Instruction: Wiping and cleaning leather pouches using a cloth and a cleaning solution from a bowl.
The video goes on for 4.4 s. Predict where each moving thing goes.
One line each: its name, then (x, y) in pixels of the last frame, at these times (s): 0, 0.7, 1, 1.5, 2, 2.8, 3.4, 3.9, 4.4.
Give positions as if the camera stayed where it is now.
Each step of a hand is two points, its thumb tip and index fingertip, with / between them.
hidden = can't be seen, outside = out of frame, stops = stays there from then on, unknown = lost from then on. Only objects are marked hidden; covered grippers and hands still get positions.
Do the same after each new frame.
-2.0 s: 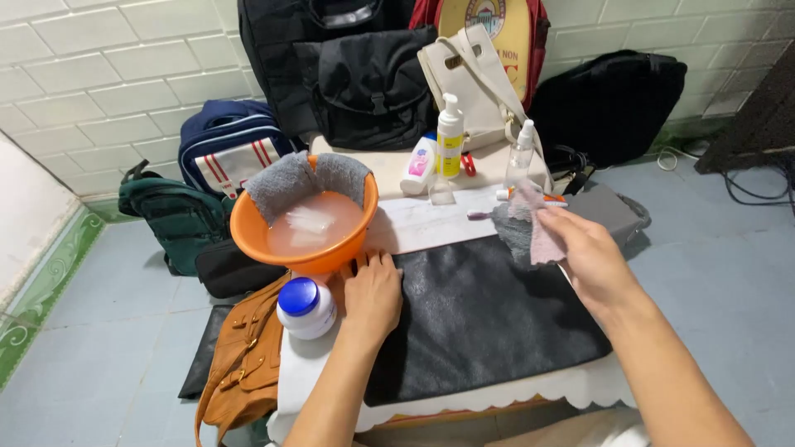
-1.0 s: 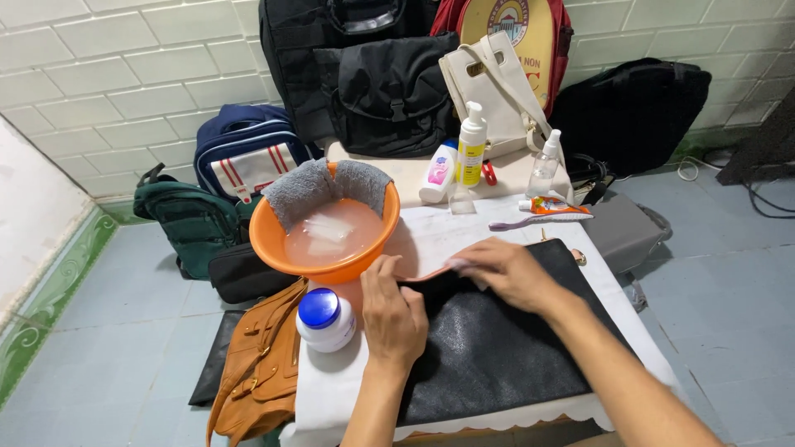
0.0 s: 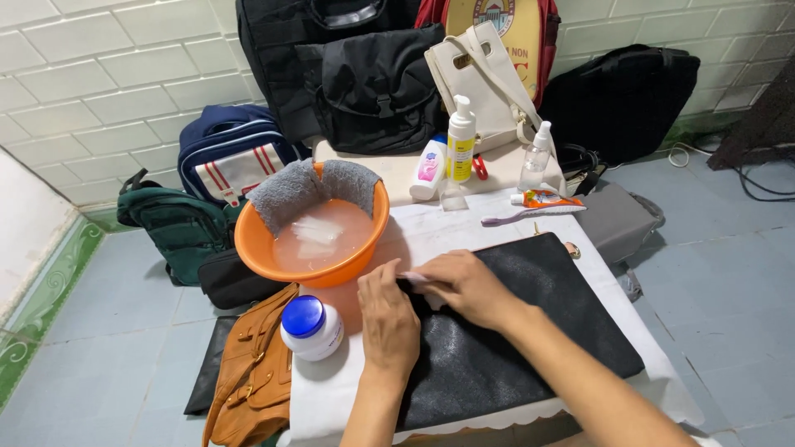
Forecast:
pink and grey cloth: (425, 288) (437, 284) (396, 284) (429, 275) (409, 283) (428, 278) (392, 271) (401, 323) (436, 257)
left hand: (405, 287)/(396, 258) (401, 294)/(398, 264) (394, 298)/(382, 268) (386, 291)/(380, 265) (374, 290)/(362, 257) (425, 294)/(404, 259) (422, 297)/(420, 296) (426, 302)/(418, 307) (443, 298)/(433, 308)
right hand: (419, 290)/(408, 281) (434, 288)/(422, 279) (409, 294)/(385, 276) (423, 283)/(421, 275) (402, 277)/(397, 273) (409, 261)/(396, 242) (406, 233)/(369, 255) (414, 328)/(389, 300) (419, 249)/(429, 270)

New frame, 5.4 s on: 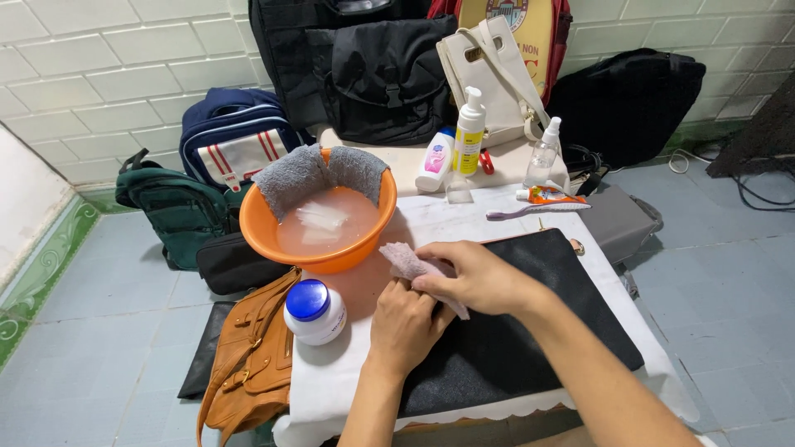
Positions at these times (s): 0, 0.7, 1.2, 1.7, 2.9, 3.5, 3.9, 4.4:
pink and grey cloth: (417, 268) (412, 258) (455, 298) (466, 293) (473, 301) (539, 250) (538, 251) (542, 262)
left hand: (448, 301)/(439, 295) (431, 274)/(423, 276) (421, 270)/(418, 275) (425, 271)/(422, 273) (402, 267)/(400, 267) (396, 263)/(393, 267) (406, 250)/(382, 244) (404, 260)/(383, 250)
right hand: (422, 286)/(410, 267) (437, 276)/(417, 250) (450, 276)/(425, 263) (456, 268)/(441, 259) (448, 266)/(441, 267) (549, 214)/(549, 226) (547, 233)/(545, 226) (550, 266)/(549, 250)

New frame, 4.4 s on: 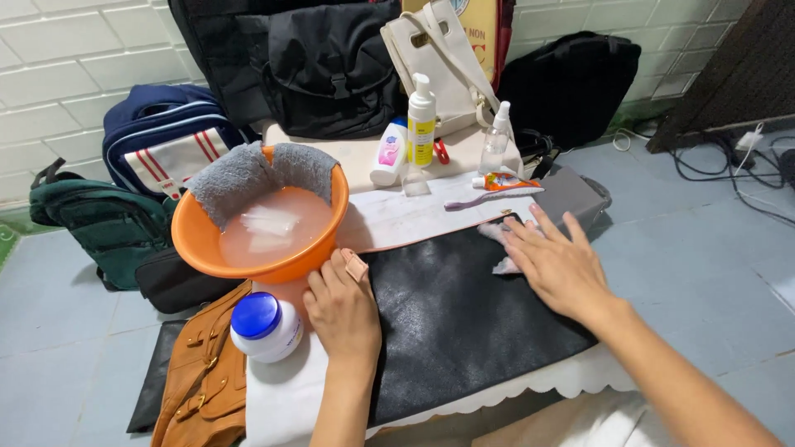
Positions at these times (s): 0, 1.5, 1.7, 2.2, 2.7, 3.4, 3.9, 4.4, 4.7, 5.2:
pink and grey cloth: (502, 248) (401, 355) (539, 297) (443, 333) (397, 334) (424, 343) (522, 289) (504, 306) (544, 206) (430, 292)
black leather pouch with pink zipper: (470, 318) (466, 308) (461, 310) (467, 301) (466, 307) (469, 302) (460, 309) (461, 308) (464, 309) (468, 308)
left hand: (361, 260)/(337, 250) (344, 269)/(337, 255) (344, 268)/(337, 261) (342, 269)/(337, 266) (340, 271)/(333, 261) (343, 273)/(340, 271) (342, 281)/(340, 276) (341, 276)/(340, 274) (341, 276)/(338, 264) (336, 265)/(330, 260)
right hand: (509, 252)/(508, 235) (407, 403)/(391, 355) (549, 317)/(539, 281) (452, 366)/(440, 329) (376, 370)/(373, 319) (387, 381)/(382, 332) (539, 277)/(518, 251) (513, 257)/(508, 275) (544, 225)/(540, 223) (419, 358)/(405, 313)

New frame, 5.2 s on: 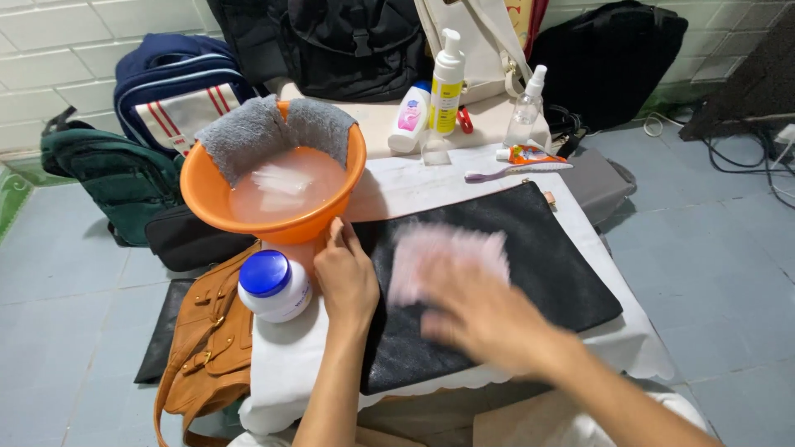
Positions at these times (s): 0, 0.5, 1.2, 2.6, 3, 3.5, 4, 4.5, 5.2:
pink and grey cloth: (445, 263) (470, 264) (575, 257) (563, 213) (562, 189) (554, 177) (528, 265) (526, 246) (548, 261)
left hand: (349, 231)/(343, 225) (368, 229)/(341, 226) (360, 240)/(349, 230) (358, 248)/(349, 225) (363, 245)/(348, 230) stops
right hand: (430, 328)/(417, 283) (447, 330)/(443, 280) (549, 304)/(558, 256) (551, 190)/(547, 183) (571, 174)/(564, 170) (549, 176)/(553, 172) (554, 195)/(544, 180) (494, 292)/(502, 216) (504, 307)/(528, 246)

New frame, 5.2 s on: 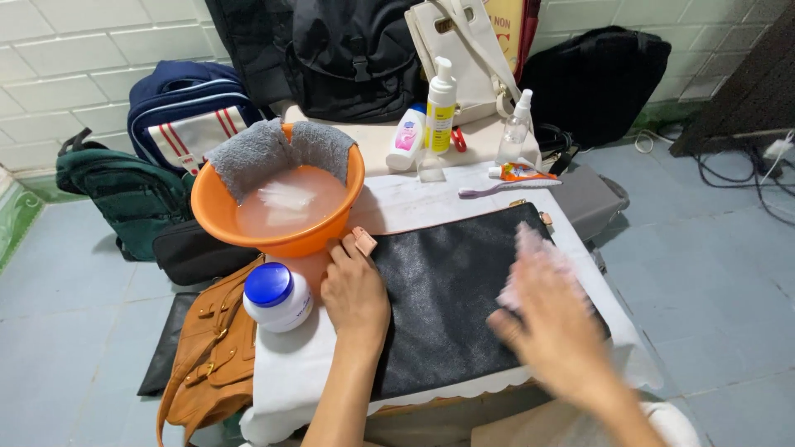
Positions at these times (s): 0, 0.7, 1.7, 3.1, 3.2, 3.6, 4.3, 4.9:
pink and grey cloth: (534, 271) (557, 284) (507, 295) (544, 258) (535, 230) (519, 246) (466, 252) (465, 248)
left hand: (360, 257)/(348, 242) (372, 244)/(365, 220) (382, 379)/(341, 347) (392, 293)/(375, 268) (398, 286)/(378, 265) (399, 287)/(375, 263) (399, 295)/(374, 268) (397, 269)/(387, 268)
right hand: (493, 315)/(516, 257) (516, 328)/(529, 285) (472, 346)/(472, 304) (515, 289)/(519, 234) (492, 273)/(514, 233) (468, 287)/(491, 246) (438, 300)/(434, 256) (435, 281)/(438, 233)

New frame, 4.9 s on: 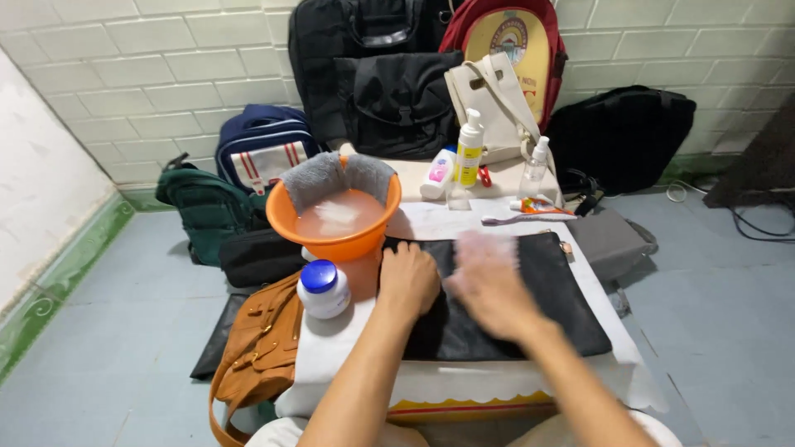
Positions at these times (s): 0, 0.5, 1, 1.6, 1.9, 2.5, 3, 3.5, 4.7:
pink and grey cloth: (484, 255) (495, 246) (539, 253) (555, 280) (564, 320) (561, 295) (496, 310) (603, 278) (300, 208)
left hand: (426, 272)/(417, 271) (430, 268)/(424, 257) (425, 269)/(428, 256) (429, 270)/(427, 252) (428, 270)/(427, 251) (428, 270)/(426, 250) (428, 268)/(425, 250) (428, 271)/(428, 256) (407, 313)/(400, 291)
right hand: (457, 280)/(463, 241) (463, 263)/(481, 231) (501, 279)/(522, 245) (519, 309)/(540, 270) (552, 348)/(541, 299) (529, 327)/(548, 287) (478, 362)/(475, 313) (607, 284)/(619, 249) (314, 178)/(311, 174)

